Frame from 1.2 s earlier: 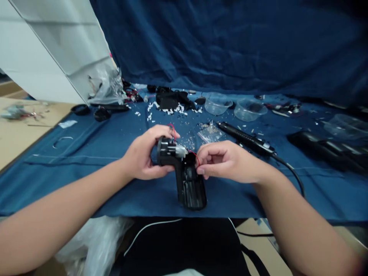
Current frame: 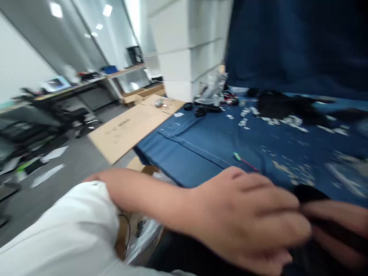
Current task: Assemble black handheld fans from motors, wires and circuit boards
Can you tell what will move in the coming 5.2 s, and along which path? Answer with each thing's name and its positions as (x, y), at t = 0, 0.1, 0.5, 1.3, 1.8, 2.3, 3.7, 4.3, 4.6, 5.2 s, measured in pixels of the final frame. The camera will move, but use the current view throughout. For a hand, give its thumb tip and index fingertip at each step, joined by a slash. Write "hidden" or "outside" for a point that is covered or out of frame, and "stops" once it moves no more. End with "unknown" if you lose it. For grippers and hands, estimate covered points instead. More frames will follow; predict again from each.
black fan housing shell: (313, 230) (304, 217) (300, 220) (298, 220) (296, 215) (296, 213) (295, 212) (311, 213) (326, 222) (309, 210)
left hand: (299, 259)/(301, 226) outside outside outside outside/(313, 264) outside/(310, 266) (257, 248)/(262, 236) outside outside outside

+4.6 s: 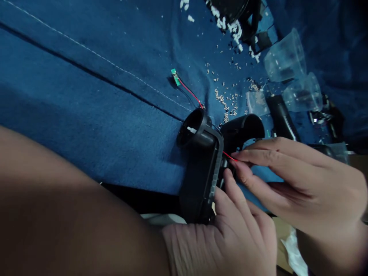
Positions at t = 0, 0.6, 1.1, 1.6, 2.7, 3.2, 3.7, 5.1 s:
black fan housing shell: (233, 150) (233, 147) (233, 148) (238, 145) (230, 152) (218, 161) (216, 160) (264, 162)
small green circuit board with wires: (175, 77) (175, 77) (175, 77) (175, 77) (175, 77) (175, 77) (175, 77) (226, 43)
left hand: (228, 207)/(228, 199) (235, 208)/(233, 196) (219, 213)/(230, 198) (225, 214)/(232, 204) (229, 211)/(230, 198) (211, 203)/(219, 194) (232, 226)/(231, 201) (235, 76)/(208, 62)
right hand: (238, 165)/(237, 160) (239, 157)/(234, 166) (240, 164)/(238, 162) (238, 163)/(234, 164) (238, 162)/(238, 164) (233, 151)/(237, 159) (222, 143)/(238, 154) (296, 104)/(279, 108)

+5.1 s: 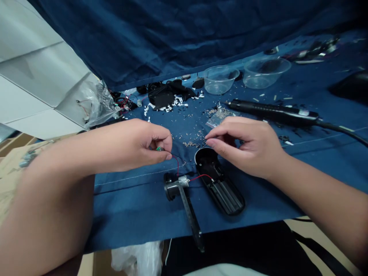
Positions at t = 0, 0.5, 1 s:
small green circuit board with wires: (159, 149) (177, 150) hidden
left hand: (168, 158)/(159, 159) (184, 155)/(182, 158) (281, 244)/(266, 206)
right hand: (207, 142)/(207, 144) (199, 159)/(196, 158) (220, 167)/(213, 169)

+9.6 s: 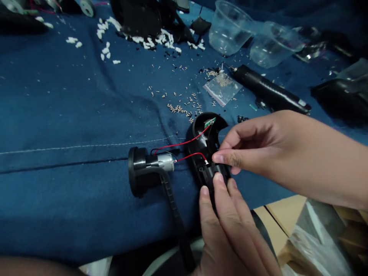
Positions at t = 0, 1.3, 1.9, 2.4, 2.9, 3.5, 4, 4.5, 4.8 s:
small green circuit board with wires: (210, 123) (219, 139) (210, 126) (211, 135) (222, 143) (220, 143) (225, 143) (216, 146) (214, 148)
left hand: (235, 216)/(229, 187) (233, 215)/(225, 192) (223, 216)/(221, 186) (233, 210)/(224, 192) (232, 216)/(224, 196) (232, 222)/(227, 186) (231, 220)/(225, 190) (232, 213)/(227, 188) (233, 211)/(227, 189)
right hand: (210, 156)/(222, 163) (229, 140)/(218, 138) (227, 136)/(214, 127) (221, 141)/(215, 138) (229, 149)/(227, 149) (226, 145)/(217, 146) (225, 151)/(225, 145) (220, 152)/(217, 155) (225, 152)/(217, 159)

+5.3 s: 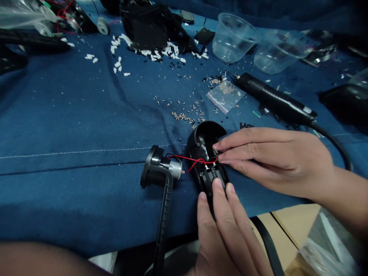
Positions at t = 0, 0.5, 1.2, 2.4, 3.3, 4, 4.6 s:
right hand: (228, 160)/(218, 164) (227, 160)/(221, 165) (228, 159)/(221, 160) (225, 157)/(224, 157) (227, 158)/(223, 160) (228, 159)/(219, 161) (229, 160)/(218, 161)

